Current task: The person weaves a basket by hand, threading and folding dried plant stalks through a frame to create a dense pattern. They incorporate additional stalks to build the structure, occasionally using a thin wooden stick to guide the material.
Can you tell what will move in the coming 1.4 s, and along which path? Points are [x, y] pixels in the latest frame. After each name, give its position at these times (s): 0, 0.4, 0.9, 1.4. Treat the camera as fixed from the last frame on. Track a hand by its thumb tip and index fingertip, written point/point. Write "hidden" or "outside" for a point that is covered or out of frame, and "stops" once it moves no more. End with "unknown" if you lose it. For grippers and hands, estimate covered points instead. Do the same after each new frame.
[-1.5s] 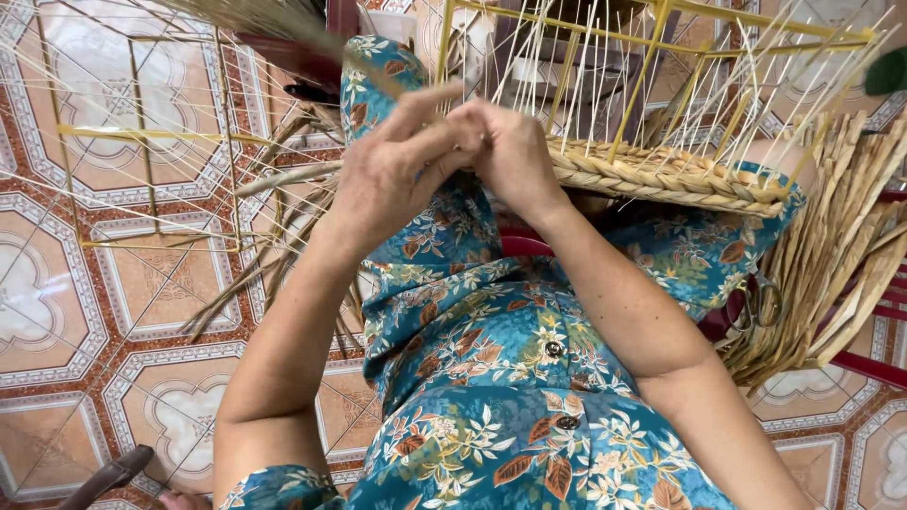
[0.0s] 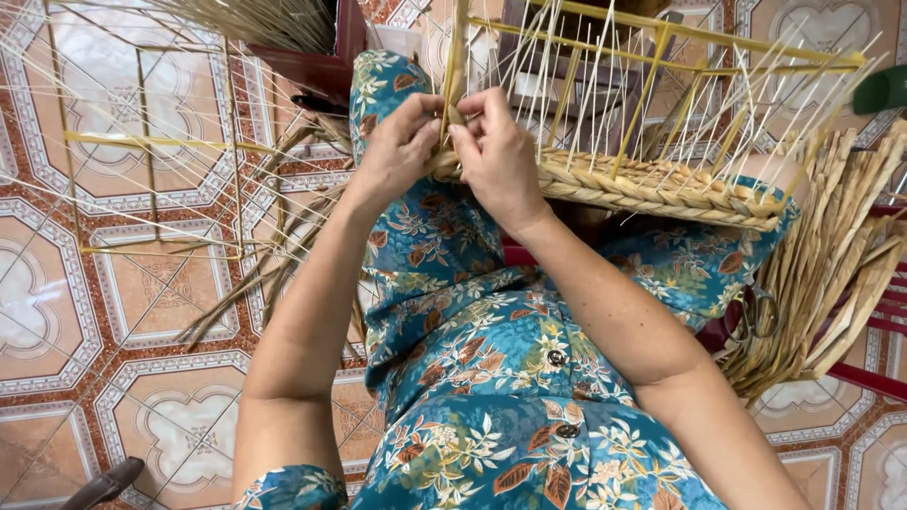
dried plant stalk: hidden [410, 115] [357, 131] [416, 132]
left hand: [436, 118]/[443, 107] [400, 95]/[409, 96] [404, 158]/[401, 169] [429, 147]/[414, 138]
right hand: [454, 122]/[464, 106] [460, 116]/[450, 109] [459, 121]/[447, 95] [443, 135]/[446, 115]

